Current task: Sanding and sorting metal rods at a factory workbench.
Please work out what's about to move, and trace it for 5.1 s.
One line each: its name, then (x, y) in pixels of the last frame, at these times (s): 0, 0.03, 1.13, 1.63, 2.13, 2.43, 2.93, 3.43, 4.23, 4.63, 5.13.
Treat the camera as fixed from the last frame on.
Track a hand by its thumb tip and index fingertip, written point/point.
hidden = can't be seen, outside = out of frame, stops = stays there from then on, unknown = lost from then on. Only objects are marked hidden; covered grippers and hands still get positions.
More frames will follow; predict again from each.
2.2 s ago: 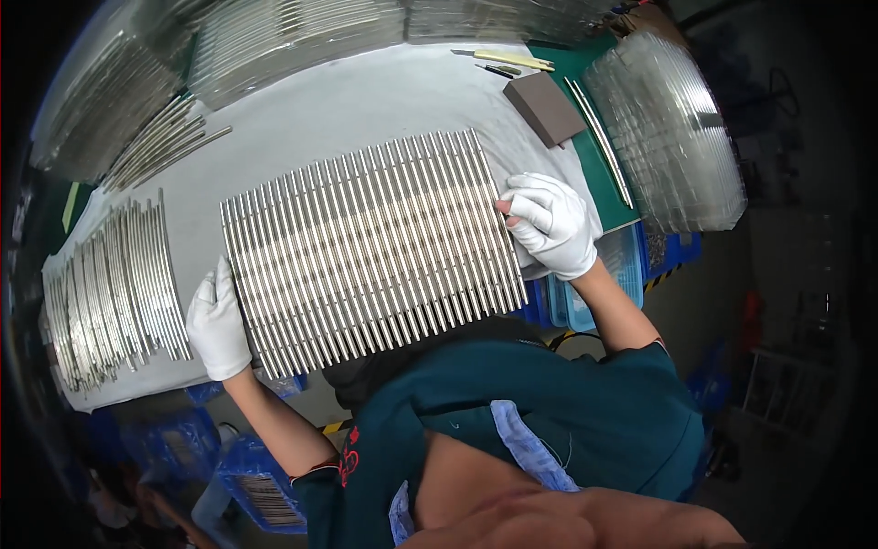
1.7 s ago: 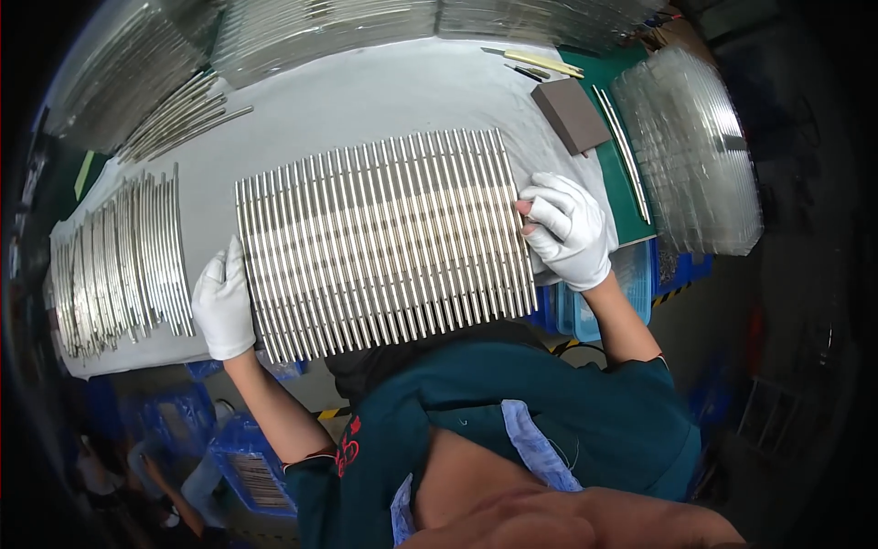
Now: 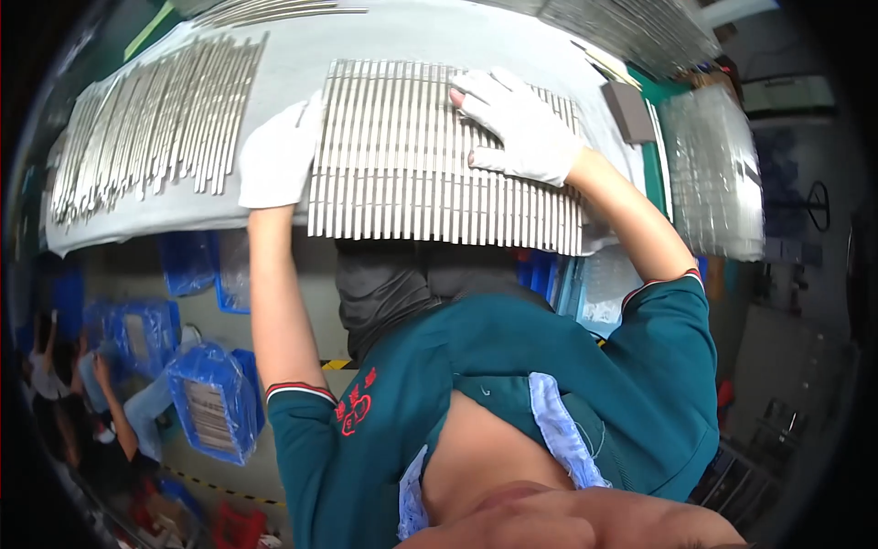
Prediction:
row of metal rods: (439, 154) (441, 155) (440, 162) (424, 162) (443, 157) (450, 164) stops
left hand: (312, 118)/(311, 104) (308, 120)/(310, 101) (315, 119)/(304, 107) (288, 120)/(283, 108) (318, 113)/(302, 101) (298, 120)/(285, 103) (309, 112)/(296, 120) (304, 116)/(285, 120) (298, 124)/(280, 122) (302, 120)/(283, 119) (298, 116)/(277, 115)
right hand: (465, 156)/(445, 90) (480, 157)/(463, 90) (399, 180)/(372, 113) (295, 206)/(254, 126) (467, 168)/(445, 97) (513, 136)/(513, 69) (491, 214)/(462, 154) (503, 235)/(468, 175) (508, 236)/(476, 178) (514, 204)/(485, 135) (502, 167)/(475, 128)

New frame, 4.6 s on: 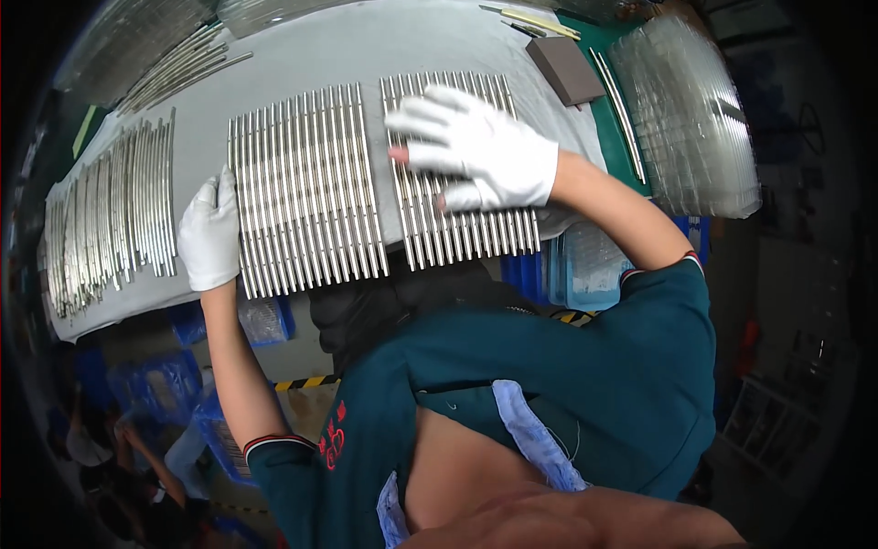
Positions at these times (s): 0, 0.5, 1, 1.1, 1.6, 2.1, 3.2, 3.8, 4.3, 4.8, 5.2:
row of metal rods: (376, 178) (378, 180) (376, 177) (375, 178) (378, 177) (379, 179) (344, 185) (362, 179) (368, 175) (363, 186) (366, 180)
left hand: (229, 179)/(215, 181) (225, 177)/(210, 177) (221, 180)/(209, 173) (222, 180)/(210, 172) (219, 176)/(209, 168) (223, 176)/(210, 170) (196, 179)/(205, 167) (234, 180)/(234, 180) (245, 194)/(252, 167) (231, 189)/(228, 154) (226, 184)/(224, 157)
right hand: (438, 215)/(392, 149) (424, 174)/(385, 140) (416, 176)/(378, 140) (416, 177)/(377, 141) (415, 173)/(375, 139) (420, 175)/(375, 134) (293, 274)/(233, 231) (327, 270)/(265, 227) (323, 263)/(266, 226) (280, 214)/(227, 175) (280, 214)/(239, 181)

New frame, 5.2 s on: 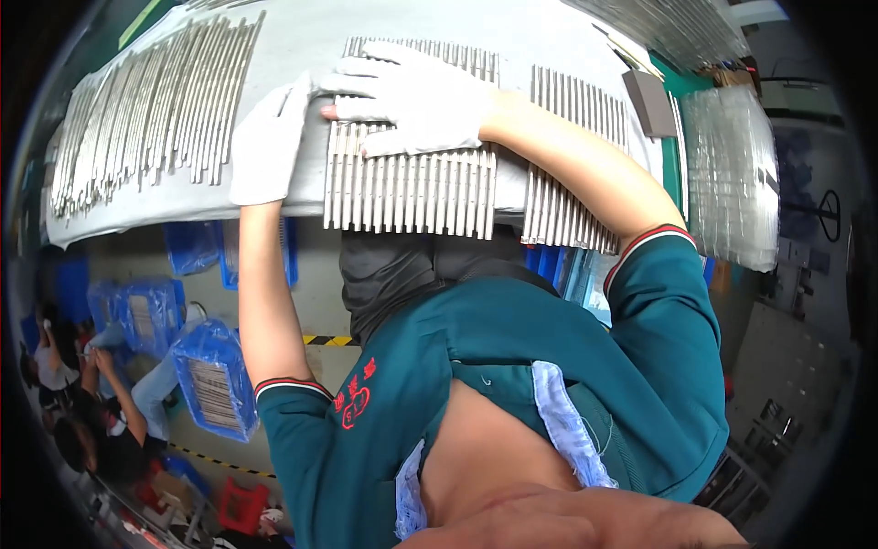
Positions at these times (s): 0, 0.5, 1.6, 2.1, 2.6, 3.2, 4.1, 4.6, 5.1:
left hand: (297, 106)/(301, 78) (300, 90)/(301, 95) (308, 100)/(305, 94) (309, 95)/(307, 95) (308, 93)/(304, 90) (298, 94)/(303, 102) (289, 104)/(285, 94) (287, 99)/(285, 109) (285, 108)/(282, 90)
right hand: (360, 150)/(320, 104) (373, 156)/(334, 108) (383, 159)/(340, 117) (389, 148)/(355, 115) (389, 150)/(355, 114) (398, 148)/(360, 114) (365, 142)/(327, 99) (393, 151)/(358, 106) (356, 144)/(320, 104)

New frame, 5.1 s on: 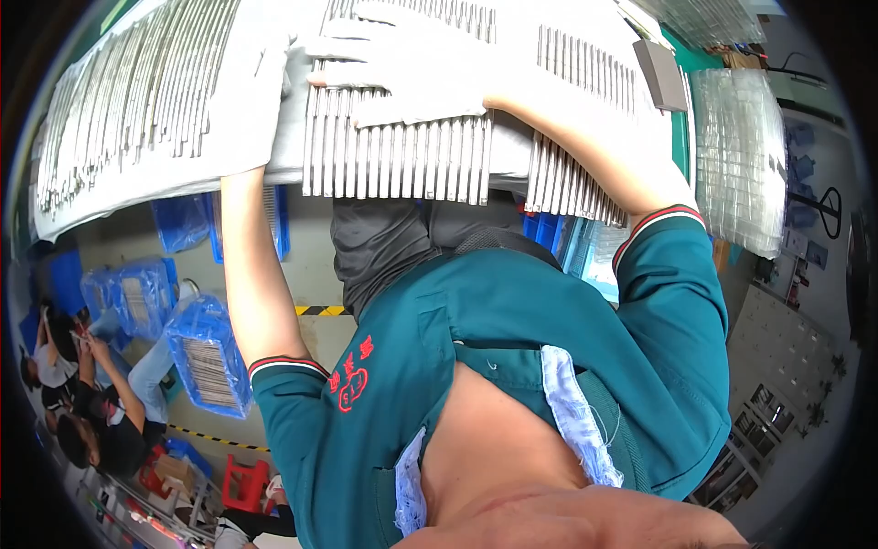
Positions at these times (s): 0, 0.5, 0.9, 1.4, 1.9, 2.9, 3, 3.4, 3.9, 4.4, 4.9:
row of metal rods: (453, 103) (449, 99) (448, 95) (485, 114) (477, 109) (484, 106) (480, 108) (475, 111) (471, 106) (483, 104) (504, 100)
left hand: (272, 73)/(268, 54) (280, 67)/(272, 59) (273, 60)/(269, 54) (254, 53)/(256, 41) (250, 56)/(246, 57) (246, 54)/(244, 46) (245, 57)/(246, 55) (250, 58)/(246, 52) (252, 68)/(239, 52) (345, 54)/(297, 32) (413, 56)/(362, 38)
right hand: (347, 106)/(308, 66) (361, 110)/(314, 61) (365, 109)/(319, 52) (535, 110)/(516, 29) (534, 144)/(513, 84) (529, 146)/(503, 91) (519, 143)/(492, 89) (519, 141)/(490, 86) (524, 140)/(494, 86) (563, 146)/(541, 94) (558, 141)/(541, 86)

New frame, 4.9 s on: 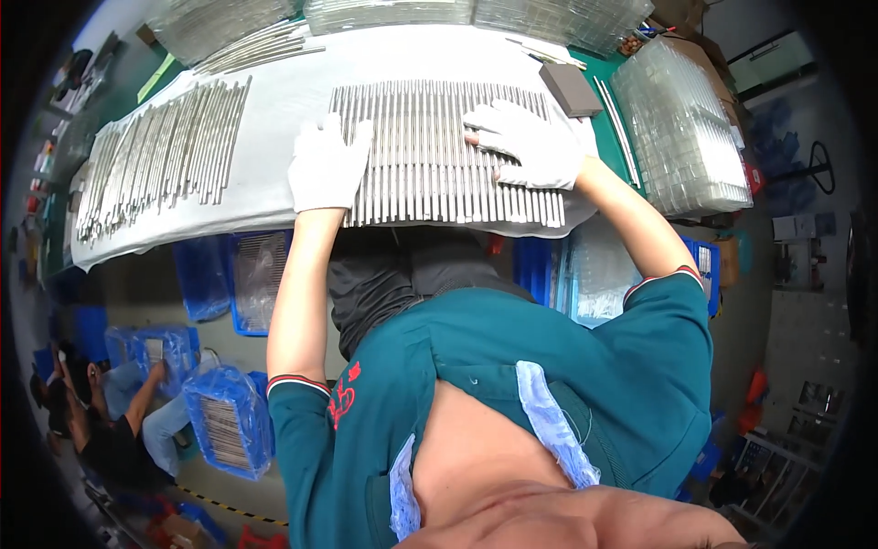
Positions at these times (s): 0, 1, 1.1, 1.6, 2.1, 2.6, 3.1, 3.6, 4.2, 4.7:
row of metal rods: (442, 151) (427, 153) (431, 150) (410, 148) (406, 148) (418, 147) (434, 150) (431, 154) (413, 152) (410, 148)
brown sanding block: (571, 89) (460, 143) (475, 147) (406, 147) (423, 154) (413, 154) (505, 170) (473, 156) (375, 149) (326, 154)
left hand: (367, 130)/(334, 122) (352, 188)/(334, 146) (297, 138)/(314, 116) (284, 126)/(317, 95) (296, 127)/(331, 96) (304, 125)/(333, 98) (366, 134)/(359, 104) (378, 162)/(368, 124) (306, 119)/(305, 97) (294, 115)/(306, 94)
right hand: (494, 174)/(469, 132) (488, 173)/(462, 130) (497, 180)/(471, 140) (429, 176)/(401, 142) (430, 182)/(401, 150) (425, 184)/(395, 153) (514, 201)/(492, 164) (490, 188)/(461, 161) (413, 182)/(383, 155) (356, 177)/(329, 155)

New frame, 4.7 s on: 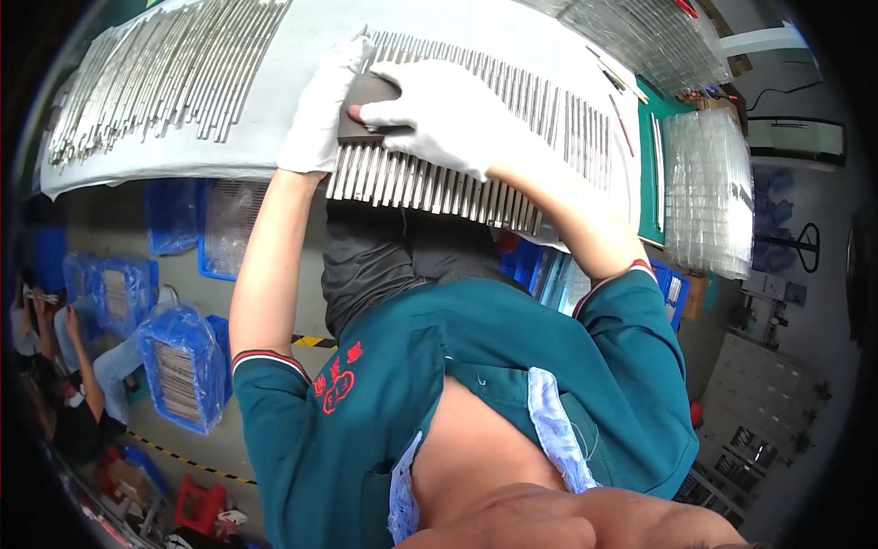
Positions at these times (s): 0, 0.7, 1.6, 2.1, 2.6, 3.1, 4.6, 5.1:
row of metal rods: (469, 130) (473, 141) (480, 144) (489, 146) (496, 149) (491, 147) (488, 139) (485, 138)
brown sanding block: (370, 108) (564, 147) (480, 128) (556, 130) (566, 164) (530, 142) (432, 113) (415, 111)
left hand: (346, 52)/(358, 31) (333, 47)/(346, 33) (363, 58)/(363, 39) (504, 178)/(499, 123) (483, 189)/(473, 113) (486, 189)/(474, 112) (331, 50)/(368, 39) (351, 57)/(385, 45)
right hand: (399, 144)/(373, 110) (578, 185)/(569, 144) (503, 168)/(482, 130) (559, 162)/(551, 123) (574, 197)/(562, 165) (547, 183)/(532, 146) (459, 153)/(435, 119) (441, 148)/(421, 117)

